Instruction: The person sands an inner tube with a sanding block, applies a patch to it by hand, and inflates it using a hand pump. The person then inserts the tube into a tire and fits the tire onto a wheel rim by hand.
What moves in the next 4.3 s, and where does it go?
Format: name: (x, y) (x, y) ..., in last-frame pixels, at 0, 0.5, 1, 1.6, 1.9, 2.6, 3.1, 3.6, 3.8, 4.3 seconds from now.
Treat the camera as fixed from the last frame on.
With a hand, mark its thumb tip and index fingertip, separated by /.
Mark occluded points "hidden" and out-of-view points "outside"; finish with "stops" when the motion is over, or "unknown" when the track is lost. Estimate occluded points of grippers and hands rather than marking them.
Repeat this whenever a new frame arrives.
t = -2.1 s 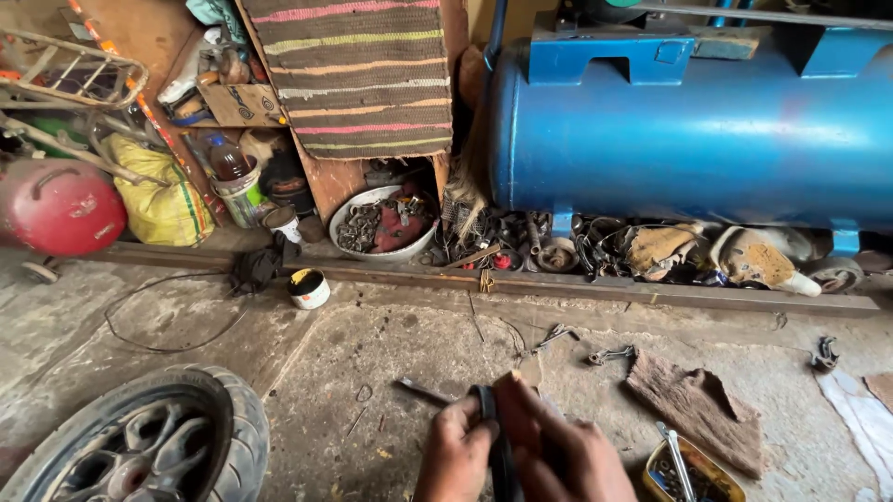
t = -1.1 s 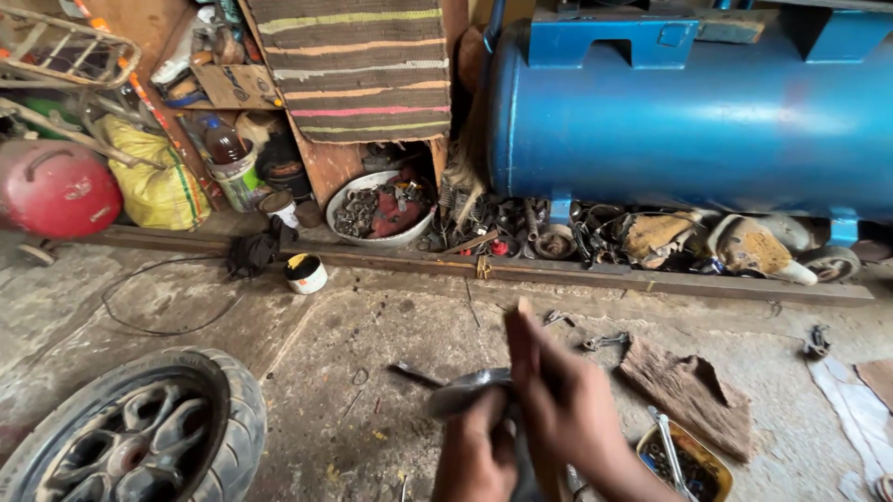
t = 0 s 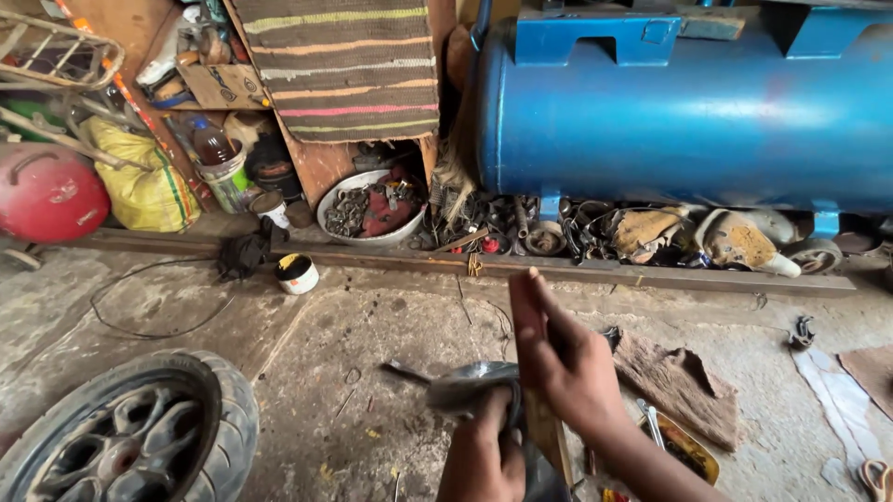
black rubber inner tube: (527, 446) (539, 435) (547, 425) outside outside (705, 424) (655, 427) (642, 422) (642, 428) (622, 421)
wooden sanding block with red sandpaper: (537, 374) (561, 370) (628, 403) outside outside (873, 393) (658, 347) (648, 349) (652, 355) (625, 342)
left hand: (510, 435)/(509, 389) (518, 435)/(517, 385) (525, 399)/(512, 351) (757, 407)/(781, 339) (807, 447)/(848, 385) (681, 368)/(694, 319) (639, 338)/(616, 293) (625, 339)/(605, 295) (626, 342)/(608, 296) (609, 343)/(597, 299)
right hand: (528, 338)/(532, 281) (553, 336)/(563, 276) (618, 391)/(625, 305) outside outside (861, 370)/(860, 323) (883, 295)/outside unknown

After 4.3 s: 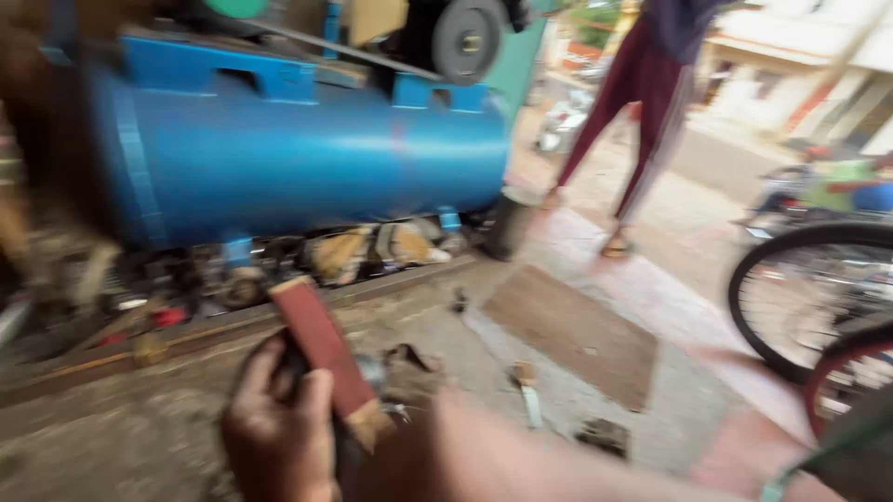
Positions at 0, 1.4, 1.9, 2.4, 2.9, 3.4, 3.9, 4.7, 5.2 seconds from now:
black rubber inner tube: (349, 439) outside outside outside outside outside outside outside outside
wooden sanding block with red sandpaper: (332, 363) (386, 398) (421, 421) outside outside outside outside (267, 468) (284, 470)
left hand: (317, 370)/(295, 330) (292, 439)/(285, 396) (232, 471)/(227, 404) outside/(192, 466) outside/(198, 475) outside/(192, 475) outside/(196, 476) outside/(216, 484) outside/(226, 486)
right hand: (386, 387)/(375, 367) (361, 406)/(368, 364) (396, 393)/(393, 316) outside/(270, 400) (252, 456)/(252, 363) (263, 459)/(246, 362) (244, 473)/(235, 379) (244, 420)/(255, 337) (269, 417)/(272, 343)

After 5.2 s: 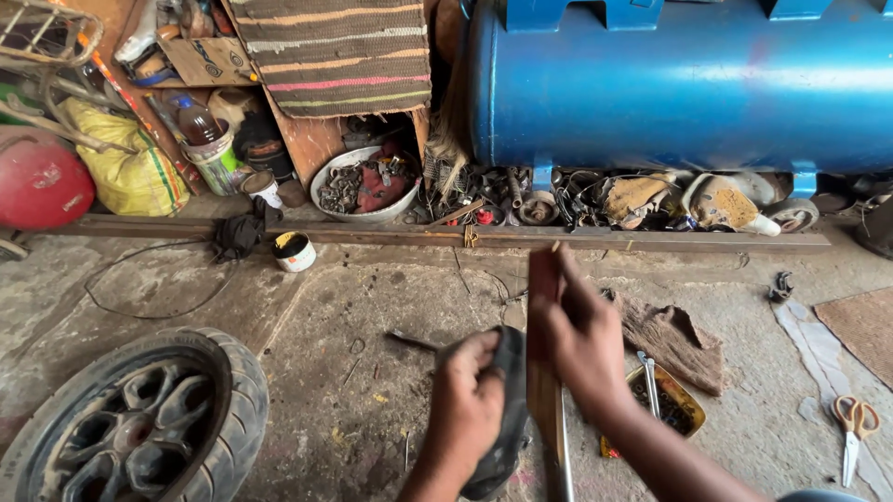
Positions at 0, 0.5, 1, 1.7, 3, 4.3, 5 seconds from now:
black rubber inner tube: (511, 416) (501, 419) (500, 414) (513, 424) (514, 429) (498, 427) (481, 428)
wooden sanding block with red sandpaper: (543, 351) (537, 383) (564, 366) (541, 369) (539, 368) (529, 352) (507, 412)
left hand: (496, 371)/(502, 344) (489, 372)/(494, 339) (484, 375)/(495, 337) (505, 381)/(510, 337) (502, 375)/(506, 362) (487, 385)/(490, 348) (465, 379)/(471, 335)
right hand: (542, 308)/(557, 254) (533, 332)/(543, 273) (556, 324)/(569, 267) (540, 326)/(552, 275) (533, 329)/(544, 277) (530, 318)/(543, 273) (506, 352)/(510, 286)

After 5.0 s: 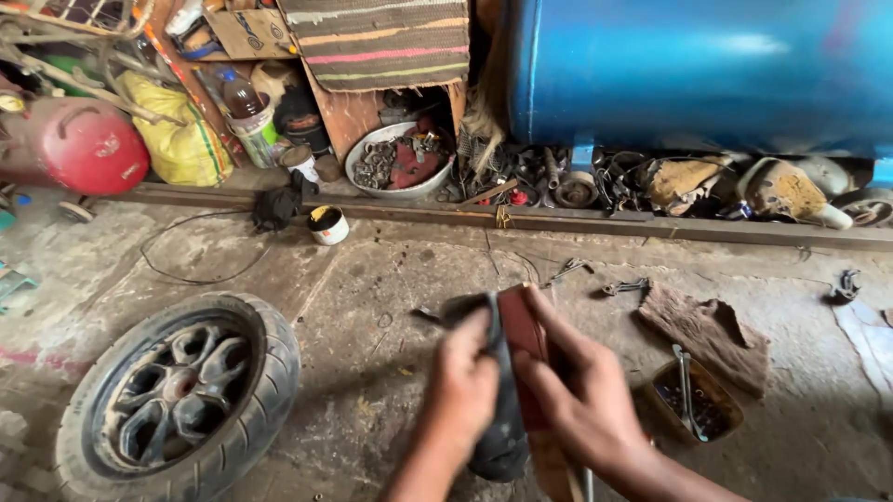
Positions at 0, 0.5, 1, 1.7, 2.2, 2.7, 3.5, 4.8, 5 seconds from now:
black rubber inner tube: (505, 404) (510, 412) (503, 406) (513, 426) (519, 429) (525, 432) (530, 437) (533, 433) (541, 406)
wooden sanding block with red sandpaper: (533, 390) (539, 389) (560, 350) (538, 394) (541, 373) (545, 345) (554, 386) (554, 377) (579, 303)
left hand: (493, 354)/(502, 313) (499, 361)/(504, 315) (480, 345)/(481, 330) (502, 351)/(502, 341) (510, 357)/(511, 342) (510, 365)/(518, 337) (519, 361)/(523, 329) (525, 369)/(525, 315) (524, 366)/(524, 317)
right hand: (537, 331)/(546, 264) (546, 329)/(556, 261) (551, 307)/(567, 249) (533, 339)/(536, 272) (535, 321)/(541, 256) (542, 299)/(552, 236) (550, 323)/(558, 253) (553, 311)/(562, 248) (576, 263)/(595, 208)

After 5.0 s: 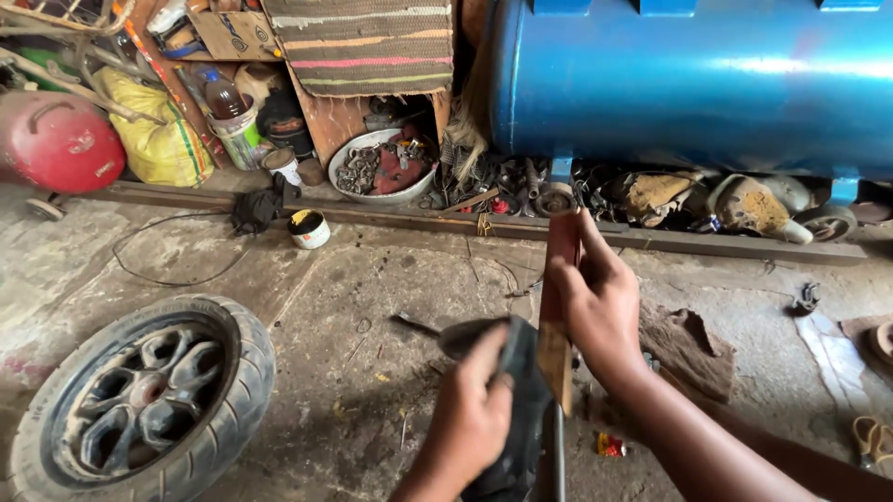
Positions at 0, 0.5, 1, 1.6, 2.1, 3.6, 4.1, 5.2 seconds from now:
black rubber inner tube: (522, 411) (508, 408) (496, 414) (513, 429) (517, 416) (503, 410) (508, 407) (536, 401)
wooden sanding block with red sandpaper: (558, 310) (557, 343) (537, 393) (533, 371) (546, 321) (538, 389) (607, 384) (580, 445)
yellow tub of small parts: (659, 392) (659, 392) (659, 392) (659, 392) (659, 392) (659, 392) (659, 392) (678, 414)
left hand: (505, 372)/(505, 324) (499, 369)/(508, 328) (488, 361)/(488, 321) (496, 365)/(497, 326) (501, 359)/(497, 324) (490, 360)/(488, 316) (488, 342)/(490, 301) (533, 320)/(521, 304)
right hand: (555, 271)/(573, 217) (554, 290)/(561, 244) (529, 327)/(534, 275) (528, 307)/(538, 258) (549, 281)/(564, 234) (533, 325)/(531, 272) (580, 338)/(598, 345) (712, 419)/(723, 412)

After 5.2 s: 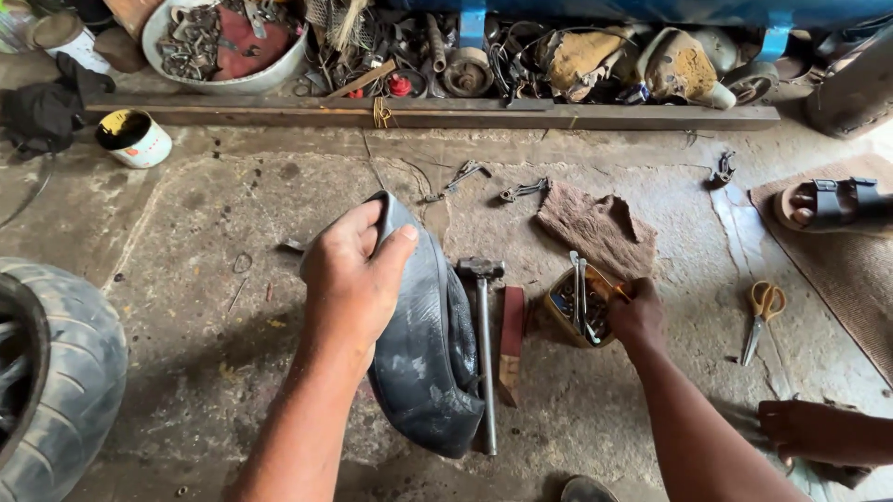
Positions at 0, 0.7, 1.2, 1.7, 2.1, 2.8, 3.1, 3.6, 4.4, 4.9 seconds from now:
black rubber inner tube: (421, 335) (391, 353) (238, 432) (216, 499) outside outside outside (234, 500) (243, 495) outside
small yellow and red glue tube: hidden hidden (441, 136) (284, 336) (178, 402) (158, 443) (166, 433) (192, 393) (210, 385) (188, 387)
yellow tub of small parts: (586, 305) (573, 299) (553, 395) stops
left hand: (410, 230)/(397, 207) (337, 266)/(344, 212) (131, 383)/(85, 289) (98, 418)/(61, 388) (141, 397)/(152, 383) (40, 387)/(122, 352) (103, 394)/(134, 346) (166, 431)/(132, 342) (154, 421)/(115, 337) (140, 443)/(106, 362)
right hand: (615, 294)/(626, 286) (592, 301)/(603, 284) (426, 159)/(442, 138) (314, 315)/(310, 283) (241, 373)/(214, 354) (167, 469)/(163, 423) (168, 456)/(172, 413) (197, 413)/(202, 378) (198, 428)/(223, 374) (173, 424)/(201, 371)

